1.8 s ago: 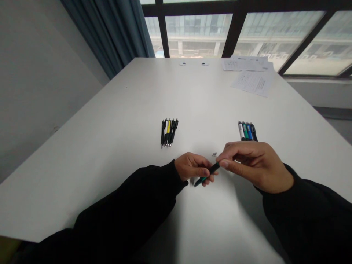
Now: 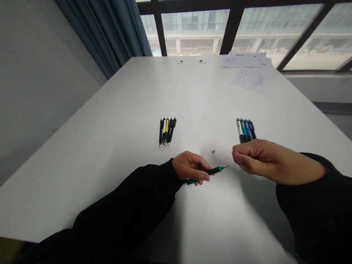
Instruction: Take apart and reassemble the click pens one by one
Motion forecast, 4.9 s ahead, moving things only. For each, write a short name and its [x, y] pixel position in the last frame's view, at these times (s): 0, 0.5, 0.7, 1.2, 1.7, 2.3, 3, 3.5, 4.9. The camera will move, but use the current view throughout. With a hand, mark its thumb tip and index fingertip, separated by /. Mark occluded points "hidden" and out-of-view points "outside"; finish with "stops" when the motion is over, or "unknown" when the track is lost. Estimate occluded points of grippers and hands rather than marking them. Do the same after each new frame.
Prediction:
silver cone tip of green pen: [213, 151] [213, 151] [213, 151] [213, 151] [226, 155] [229, 159] [228, 162] [228, 164] hidden
small pen spring: [225, 158] [230, 164] [226, 162] hidden hidden hidden hidden hidden hidden
left hand: [211, 181]/[211, 175] [213, 180]/[211, 175] [213, 177]/[212, 173] [211, 171]/[216, 173] [212, 172]/[216, 174] [212, 174]/[215, 177] [214, 177]/[214, 180] [215, 175]/[213, 179] [217, 178]/[214, 180]
right hand: [233, 161]/[253, 167] [231, 166]/[249, 169] [230, 165]/[235, 167] [223, 157]/[216, 149] [229, 159]/[228, 159] [233, 164]/[230, 162] [226, 173]/[230, 175] [228, 171]/[224, 165] [221, 168]/[232, 174]

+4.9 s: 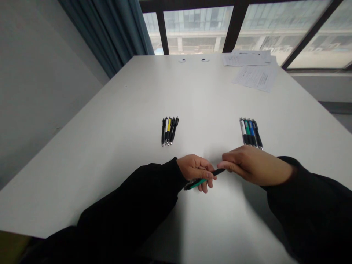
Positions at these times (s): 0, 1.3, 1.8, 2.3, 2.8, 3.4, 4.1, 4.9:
green click pen with black grip: [205, 179] [214, 157] [225, 170] [226, 171] [226, 171] [204, 145] [240, 129] [239, 130]
silver cone tip of green pen: hidden [199, 165] [213, 193] [213, 193] [213, 193] hidden hidden hidden
left hand: [216, 177]/[214, 179] [211, 156]/[213, 152] [221, 181]/[222, 171] [221, 183]/[220, 175] [222, 182]/[220, 174] [212, 152]/[204, 149] [212, 149]/[205, 150] [204, 150]/[200, 149]
right hand: [220, 167]/[231, 173] [226, 147]/[222, 147] [228, 141]/[224, 153] [224, 143]/[224, 168] [227, 140]/[220, 162] [209, 163]/[214, 167] [237, 141]/[241, 149] [232, 144]/[238, 153]

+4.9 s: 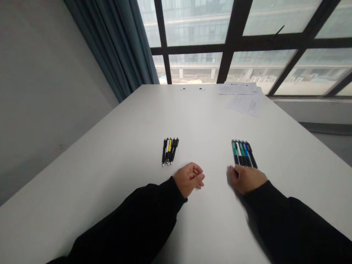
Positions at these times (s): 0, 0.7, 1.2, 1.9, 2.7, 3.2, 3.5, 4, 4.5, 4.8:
slim black click pen: [174, 150] [174, 150] [174, 150] [174, 150] [174, 150] [177, 149] [183, 152] [209, 167] [208, 171] [207, 168]
left hand: [204, 174]/[200, 173] [173, 158]/[171, 152] [175, 159]/[174, 155] [167, 158]/[171, 153] [172, 156]/[171, 157] [176, 160]/[173, 160] [178, 160]/[177, 162] [195, 172]/[190, 168] [191, 166]/[187, 163] [191, 165]/[187, 163]
right hand: [230, 168]/[237, 177] [222, 174]/[232, 181] [222, 174]/[232, 182] [221, 175]/[232, 182] [222, 175]/[232, 182] [222, 175]/[232, 182] [221, 175]/[232, 182] [227, 171]/[225, 165] [225, 175]/[226, 172] [225, 176]/[225, 174]

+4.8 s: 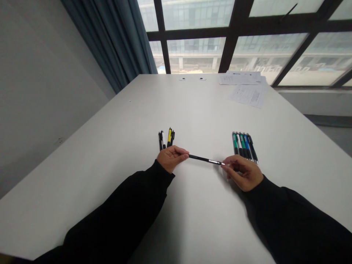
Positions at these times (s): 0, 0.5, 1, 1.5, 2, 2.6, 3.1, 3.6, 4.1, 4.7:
slim black click pen: [206, 160] [207, 157] [207, 157] [207, 157] [207, 159] [212, 164] [194, 169] [189, 177] [189, 172] [189, 170]
left hand: [189, 156]/[185, 154] [189, 156]/[186, 153] [189, 155]/[186, 156] [188, 153]/[186, 159] [188, 153]/[187, 162] [198, 165]/[198, 173] [212, 180]/[205, 173] [211, 176]/[200, 186] [204, 167]/[199, 185] [205, 167]/[203, 184]
right hand: [224, 167]/[224, 165] [227, 161]/[227, 160] [227, 159]/[227, 160] [228, 159]/[227, 165] [228, 158]/[229, 169] [230, 155]/[232, 170] [215, 168]/[213, 186] [213, 170]/[218, 188] [209, 177]/[212, 177] [211, 173]/[211, 180]

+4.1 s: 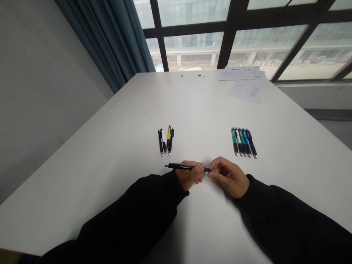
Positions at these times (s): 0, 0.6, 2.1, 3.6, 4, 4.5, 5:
slim black click pen: [189, 168] [188, 167] [190, 167] [183, 163] [183, 163] [183, 163] [179, 159]
silver cone tip of black pen: [212, 170] hidden [213, 171] [212, 162] stops
left hand: [204, 163]/[199, 181] [205, 163]/[203, 180] [210, 170]/[206, 172] [206, 170]/[201, 167] [206, 170]/[201, 167] [208, 171]/[203, 167] [203, 167]/[198, 164]
right hand: [209, 173]/[212, 173] [210, 169]/[211, 176] [208, 176]/[212, 172] [217, 166]/[212, 164] [216, 163]/[213, 159] [215, 172]/[212, 167] [217, 172]/[215, 171]

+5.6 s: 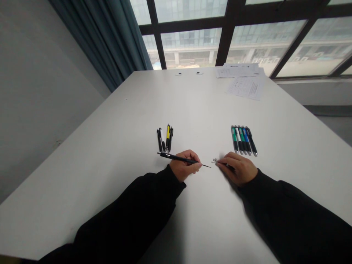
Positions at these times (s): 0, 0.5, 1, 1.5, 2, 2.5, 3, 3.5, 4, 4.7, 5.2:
slim black click pen: [179, 158] [179, 158] [182, 161] [178, 157] [181, 158] [197, 169] [195, 172] [215, 165] stops
thin ink refill: [206, 166] [206, 166] [211, 168] [213, 164] [212, 163] [211, 160] [211, 160] hidden hidden hidden hidden
left hand: [203, 165]/[198, 163] [204, 166]/[198, 163] [207, 169]/[203, 166] [200, 159]/[197, 158] [198, 165]/[197, 161] [211, 175]/[211, 174] [216, 177]/[214, 175] [199, 166]/[199, 162] [197, 165]/[198, 162] stops
right hand: [219, 164]/[218, 164] [220, 163]/[218, 162] [219, 172]/[214, 169] [224, 169]/[223, 169] [226, 166]/[225, 166] [217, 182]/[216, 168] [223, 180]/[215, 172] [232, 169]/[230, 167] stops

